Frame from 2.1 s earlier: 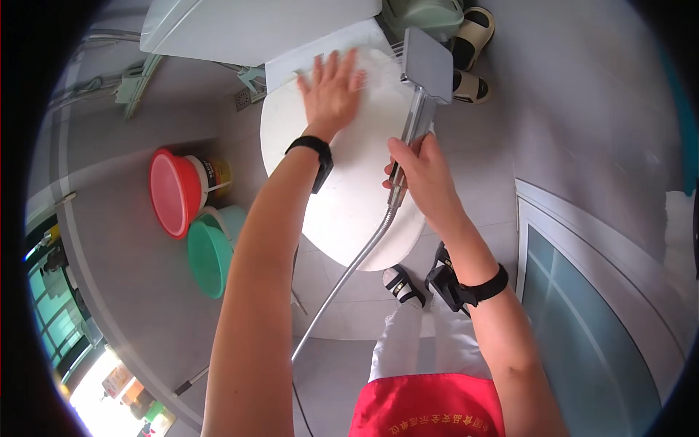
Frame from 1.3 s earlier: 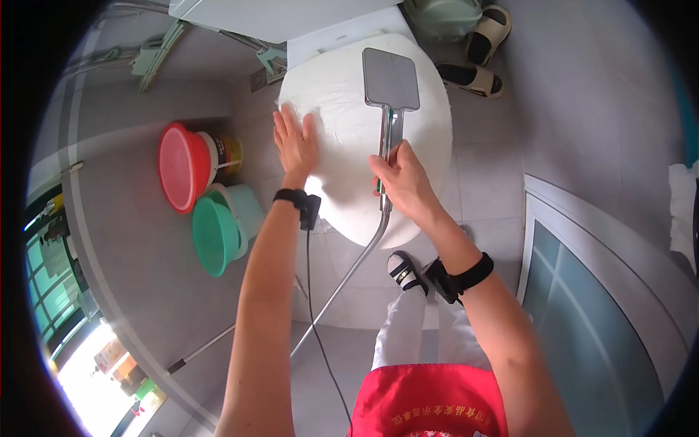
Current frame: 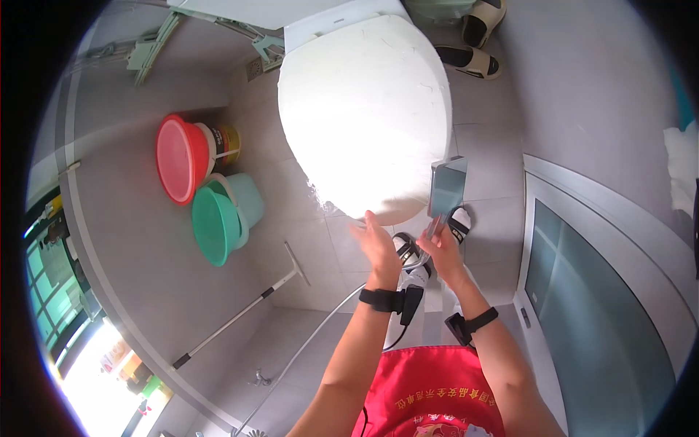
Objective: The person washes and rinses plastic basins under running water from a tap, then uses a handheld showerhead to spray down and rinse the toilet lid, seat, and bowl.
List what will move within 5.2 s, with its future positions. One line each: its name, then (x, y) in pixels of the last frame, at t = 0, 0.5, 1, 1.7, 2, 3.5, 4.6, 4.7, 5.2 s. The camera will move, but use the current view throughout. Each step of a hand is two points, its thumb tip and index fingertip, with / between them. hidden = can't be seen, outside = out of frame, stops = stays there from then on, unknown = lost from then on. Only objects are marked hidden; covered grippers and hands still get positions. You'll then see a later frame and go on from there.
chrome handheld showerhead: (444, 201) (464, 192) (490, 160) (487, 125) (478, 173) (381, 191) (362, 133) (374, 149) (421, 209)
left hand: (366, 213)/(356, 218) (410, 227)/(432, 213) (450, 109)/(452, 88) (439, 57)/(432, 40) (456, 132)/(454, 121) (310, 194)/(315, 190) (294, 121)/(284, 113) (308, 154)/(303, 148) (335, 208)/(351, 200)
right hand: (421, 238)/(427, 230) (435, 232)/(439, 228) (456, 198)/(459, 195) (460, 168)/(463, 167) (445, 212)/(450, 209) (387, 237)/(393, 224) (354, 191)/(367, 187) (362, 205)/(373, 200) (414, 257)/(416, 240)

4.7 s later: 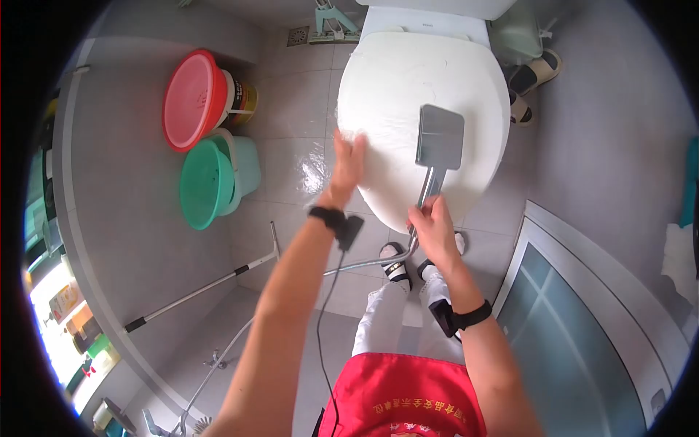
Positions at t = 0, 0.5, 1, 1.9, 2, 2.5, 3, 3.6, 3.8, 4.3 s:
chrome handheld showerhead: (439, 160) (454, 227) (504, 212) (572, 97) (573, 95) (593, 108) (560, 84) (528, 44) (545, 54) (514, 34)
left hand: (362, 140)/(351, 132) (373, 203)/(382, 199) (392, 209)/(413, 204) (340, 188)/(344, 193) (345, 187)/(348, 190) (334, 183)/(339, 184) (341, 189)/(344, 190) (372, 156)/(362, 156) (374, 145)/(365, 145) (403, 222)/(412, 228)
right hand: (411, 209)/(422, 207) (436, 271)/(441, 254) (461, 252)/(469, 244) (495, 134)/(509, 136) (498, 133)/(512, 137) (516, 129)/(530, 141) (500, 101)/(506, 110) (489, 71)/(498, 79) (504, 69)/(510, 78) (483, 67)/(487, 75)

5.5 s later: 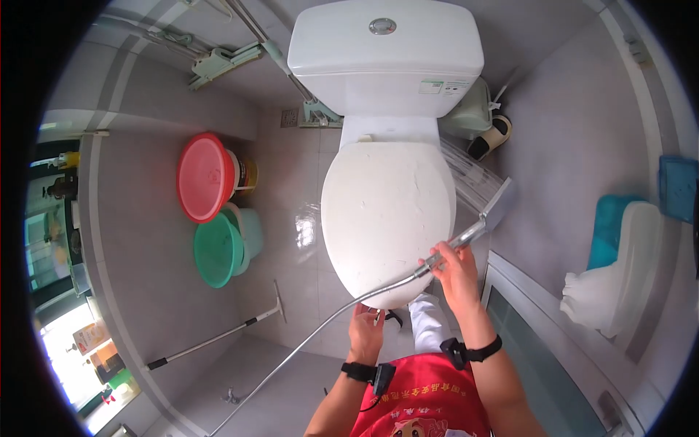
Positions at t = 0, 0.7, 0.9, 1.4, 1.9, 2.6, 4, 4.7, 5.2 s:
chrome handheld showerhead: (488, 216) (455, 248) (463, 253) (500, 191) (527, 56) (453, 25) (501, 51) (455, 37) (437, 61)
left hand: (374, 315)/(367, 296) (353, 307)/(363, 306) (353, 292)/(367, 292) (352, 286)/(369, 290) (363, 267)/(393, 251) (302, 265)/(339, 246) (464, 58)/(466, 48) (360, 22)/(339, 4) (306, 80)/(282, 80)
right hand: (441, 245)/(448, 246) (415, 278)/(423, 279) (415, 278)/(425, 275) (446, 225)/(458, 217) (493, 88)/(493, 94) (414, 77)/(420, 81) (462, 75)/(466, 86) (413, 65)/(423, 69) (401, 106)/(412, 109)

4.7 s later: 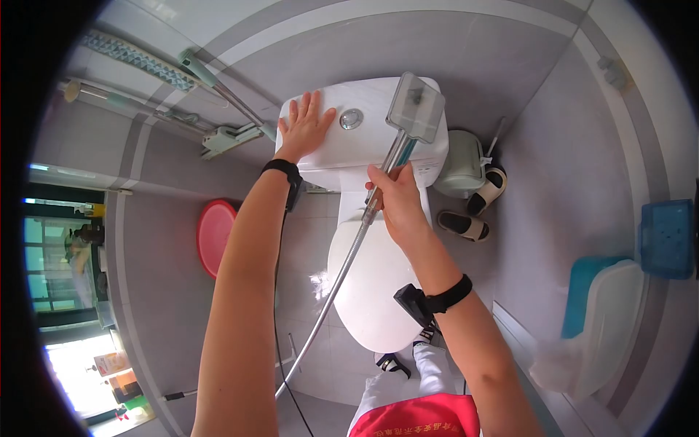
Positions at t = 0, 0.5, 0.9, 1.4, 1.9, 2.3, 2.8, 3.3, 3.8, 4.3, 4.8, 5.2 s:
chrome handheld showerhead: (410, 129) (394, 158) (389, 211) (414, 319) (426, 343) (429, 357) (445, 366) (437, 360) (441, 342) (427, 327) (399, 323) (382, 342)
white toilet lid and seat: (378, 282) (378, 282) (378, 282) (378, 282) (378, 282) (382, 285) (375, 304) (371, 229) (368, 189) (367, 179) (369, 197) (369, 197)
left hand: (334, 113)/(315, 93) (289, 181)/(273, 176) (290, 342)/(304, 326) (349, 352)/(364, 355) (346, 343)/(358, 345) (349, 336)/(369, 338) (331, 352)/(340, 353) (294, 238)/(307, 252) (309, 175)/(309, 173) (298, 158)/(303, 162) (284, 360)/(284, 368) (283, 379)/(283, 383)
right hand: (370, 169)/(383, 167) (361, 211)/(374, 208) (357, 259)/(367, 250) (377, 344)/(388, 337) (393, 364)/(402, 358) (399, 376)/(405, 371) (411, 384)/(419, 379) (404, 377)/(412, 372) (404, 356)/(414, 356) (390, 351)/(399, 342) (368, 347)/(375, 340) (358, 368)/(364, 362)

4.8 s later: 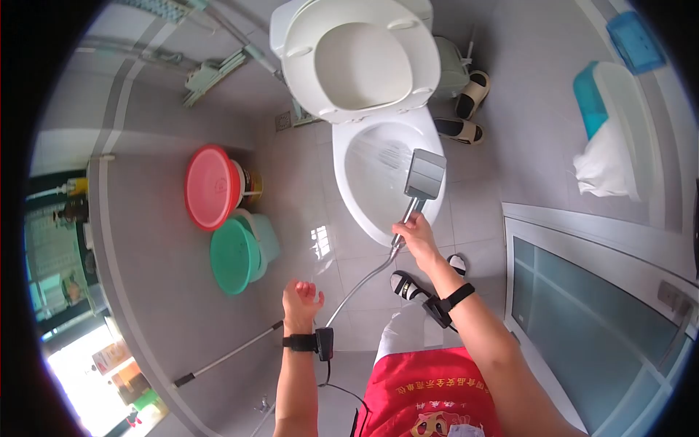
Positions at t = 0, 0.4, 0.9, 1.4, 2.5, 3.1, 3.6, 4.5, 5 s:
chrome handheld showerhead: (422, 188) (406, 221) (423, 252) (458, 260) (439, 265) (418, 247) (452, 260) (491, 206) (484, 166)
left hand: (296, 278)/(297, 286) (297, 302)/(299, 307) (336, 322)/(340, 325) (367, 347)/(370, 349) unknown
right hand: (393, 225)/(399, 218) (385, 262)/(391, 254) (406, 291)/(409, 283) (439, 294)/(442, 287) (423, 302)/(426, 295) (401, 286)/(405, 278) (432, 298)/(436, 290) (463, 239)/(468, 233) (454, 194)/(459, 191)

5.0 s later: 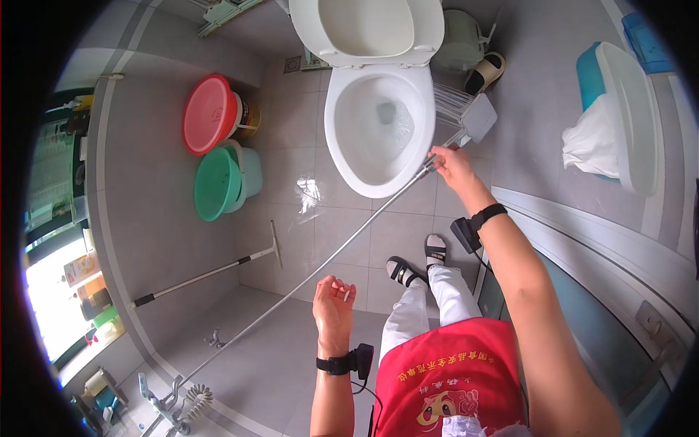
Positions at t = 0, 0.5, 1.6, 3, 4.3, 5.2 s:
chrome handheld showerhead: (471, 128) (476, 104) (444, 208) (404, 70) (392, 77) (471, 26)
left hand: (329, 278)/(333, 284) (333, 276)/(337, 281) (338, 283)/(341, 286) (264, 267)/(268, 270) (266, 176)/(269, 178) (295, 179)/(299, 183)
right hand: (433, 149)/(439, 147) (439, 119)/(441, 120) (414, 236)/(417, 234) (345, 120)/(357, 113) (359, 114)/(362, 105) (414, 48)/(423, 50)

